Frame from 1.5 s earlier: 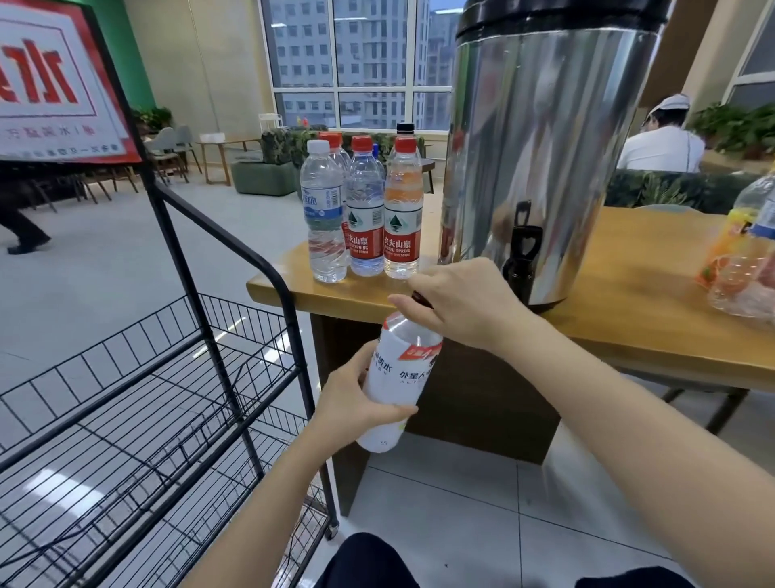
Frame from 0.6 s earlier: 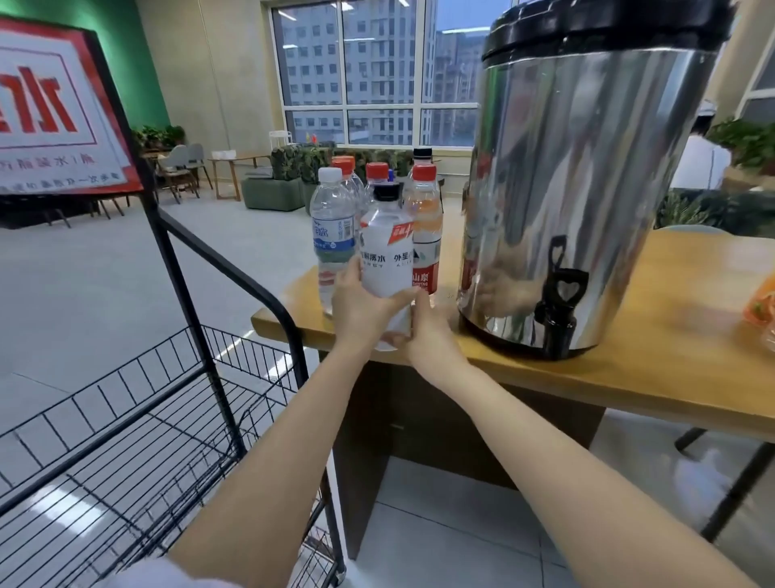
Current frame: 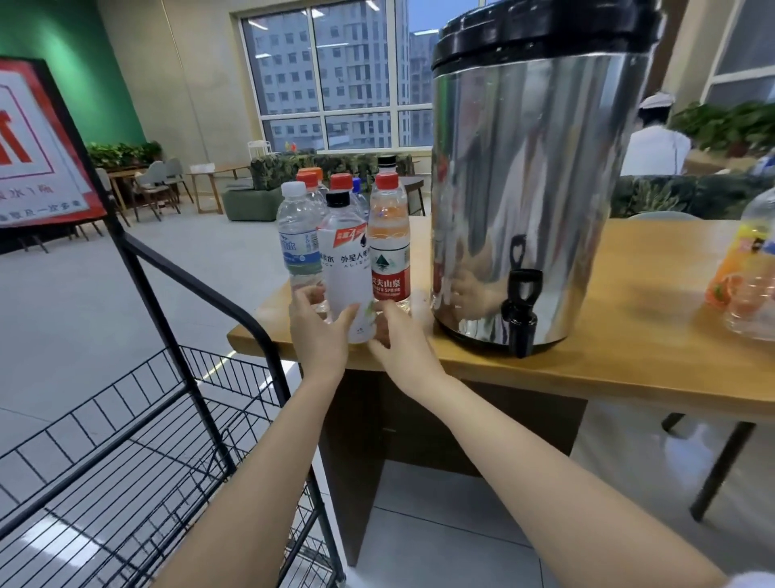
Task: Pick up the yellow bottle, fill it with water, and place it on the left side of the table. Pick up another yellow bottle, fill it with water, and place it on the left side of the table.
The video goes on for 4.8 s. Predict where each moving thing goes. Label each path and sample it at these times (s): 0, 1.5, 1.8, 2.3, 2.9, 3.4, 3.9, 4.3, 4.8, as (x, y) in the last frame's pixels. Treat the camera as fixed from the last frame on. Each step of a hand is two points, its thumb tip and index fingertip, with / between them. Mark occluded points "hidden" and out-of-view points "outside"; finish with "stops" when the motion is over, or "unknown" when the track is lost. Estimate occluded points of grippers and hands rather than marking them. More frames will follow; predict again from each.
clear bottle with blue label: (758, 279) outside (693, 270) (598, 454) (549, 482) (550, 497) (512, 475) (516, 449) (514, 442)
small white bottle cap: hidden outside (712, 187) (668, 265) (600, 386) (598, 366) (603, 341) hidden hidden
left hand: (356, 301)/(325, 292) (756, 251)/(747, 275) (723, 304)/(670, 272) (578, 476)/(556, 421) (571, 513)/(562, 460) (580, 532)/(568, 496) (541, 483)/(515, 445) (544, 454)/(510, 414) (545, 449)/(505, 411)
right hand: (367, 338)/(369, 302) (754, 338)/(769, 314) (732, 335)/(741, 319) (631, 354)/(689, 413) (595, 389)/(573, 386) (596, 385)/(570, 357) (598, 343)/(601, 330) (548, 261)/(542, 235) (521, 277)/(508, 274)

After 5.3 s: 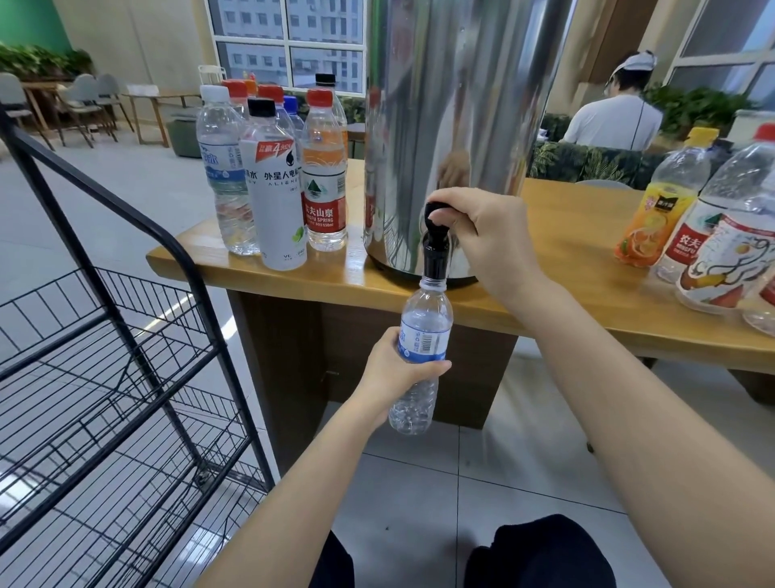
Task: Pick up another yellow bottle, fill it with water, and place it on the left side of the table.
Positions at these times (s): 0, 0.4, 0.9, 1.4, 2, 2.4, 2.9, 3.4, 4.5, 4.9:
black dispenser tap lever: (436, 219) (435, 246) (444, 250) stops
right hand: (441, 210)/(429, 200) (452, 261)/(436, 235) (427, 248)/(446, 247) (452, 257)/(455, 247) stops

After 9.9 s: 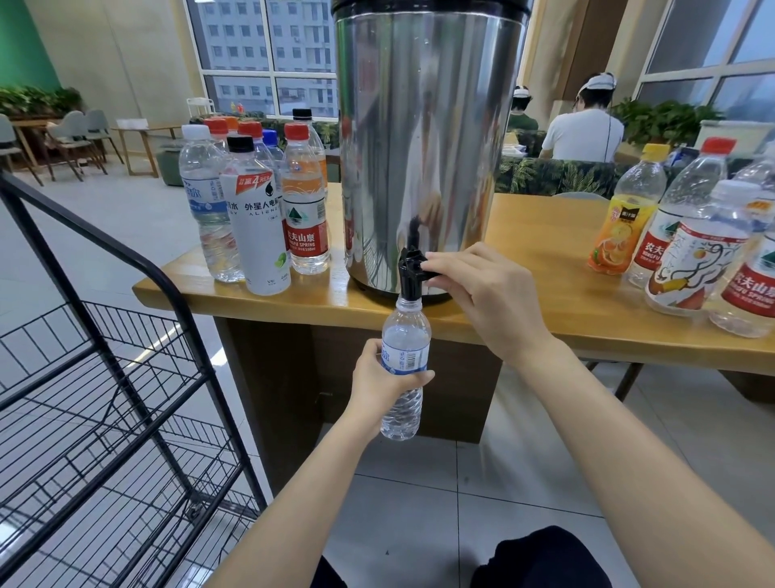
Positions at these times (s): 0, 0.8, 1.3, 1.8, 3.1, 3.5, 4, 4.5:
clear bottle with blue label: (404, 370) (404, 370) (405, 369) (403, 368) (417, 420) (400, 432) (348, 428) (318, 417)
small white bottle cap: hidden hidden hidden hidden (453, 345) (430, 359) (376, 352) (337, 259)
black dispenser tap lever: (419, 264) (418, 264) (418, 264) (408, 233) stops
left hand: (431, 374)/(398, 343) (431, 374)/(397, 342) (430, 374)/(397, 340) (430, 374)/(398, 342) (446, 443)/(418, 399) (429, 448)/(406, 399) (379, 440)/(369, 393) (357, 421)/(339, 374)
right hand: (433, 276)/(427, 262) (435, 277)/(428, 260) (435, 276)/(427, 259) (439, 219)/(440, 206) (453, 351)/(428, 333) (430, 361)/(415, 343) (385, 351)/(371, 336) (318, 318)/(375, 336)

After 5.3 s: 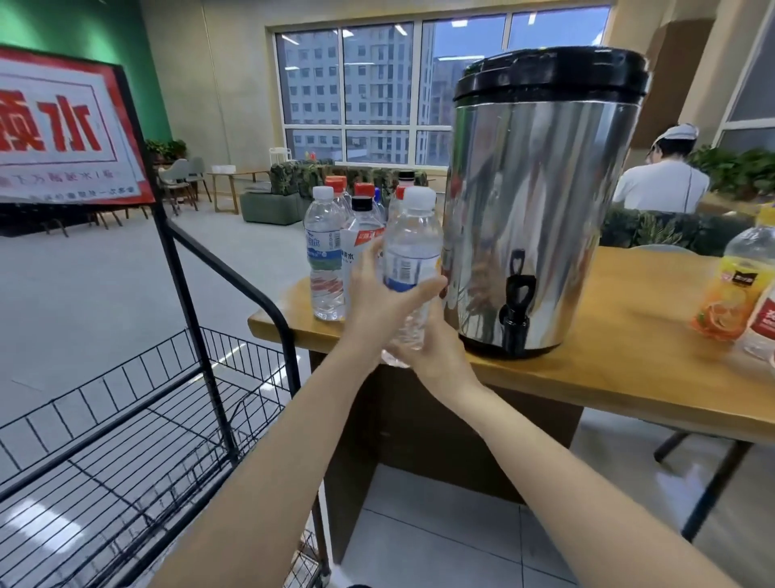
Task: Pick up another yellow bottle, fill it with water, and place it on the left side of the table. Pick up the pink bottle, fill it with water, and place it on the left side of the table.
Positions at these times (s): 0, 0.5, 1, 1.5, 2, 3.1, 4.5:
bottle with red and white cartoon label: outside outside outside outside outside (769, 313) (565, 470)
left hand: (443, 279)/(391, 240) (387, 305)/(345, 280) (390, 327)/(357, 304) (540, 380)/(542, 378) (759, 326)/(751, 330) outside/(736, 305) (591, 491)/(573, 425)
right hand: (381, 342)/(412, 286) (382, 314)/(413, 287) (394, 340)/(419, 289) (576, 397)/(578, 368) outside outside (593, 382)/(639, 421)

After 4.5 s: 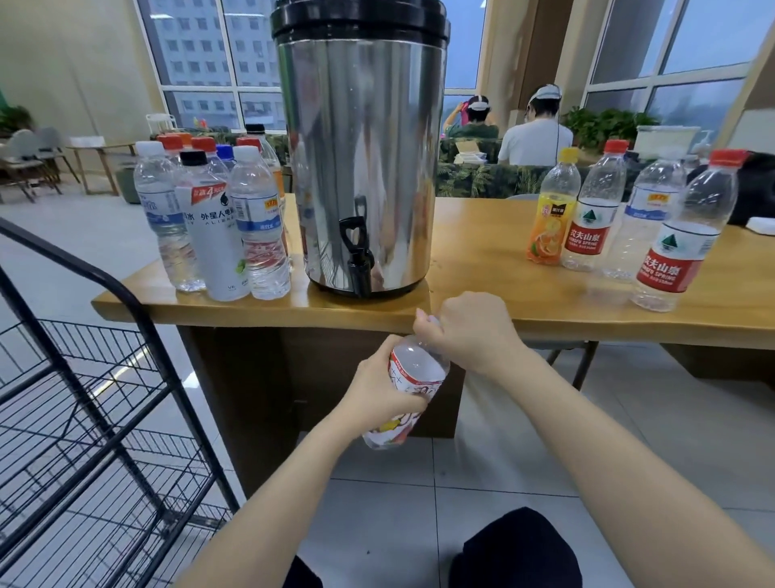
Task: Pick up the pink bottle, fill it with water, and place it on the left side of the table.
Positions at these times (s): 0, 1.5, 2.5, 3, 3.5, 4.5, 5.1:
bottle with red and white cartoon label: (406, 388) (364, 360) (367, 346) stops
black dispenser tap lever: (352, 233) (352, 233) (361, 262) (365, 261) stops
left hand: (430, 401)/(417, 350) (381, 359)/(360, 329) (384, 344)/(359, 314) stops
right hand: (414, 306)/(455, 333) (419, 241)/(412, 235) (380, 279)/(364, 260) (369, 268)/(376, 256) stops

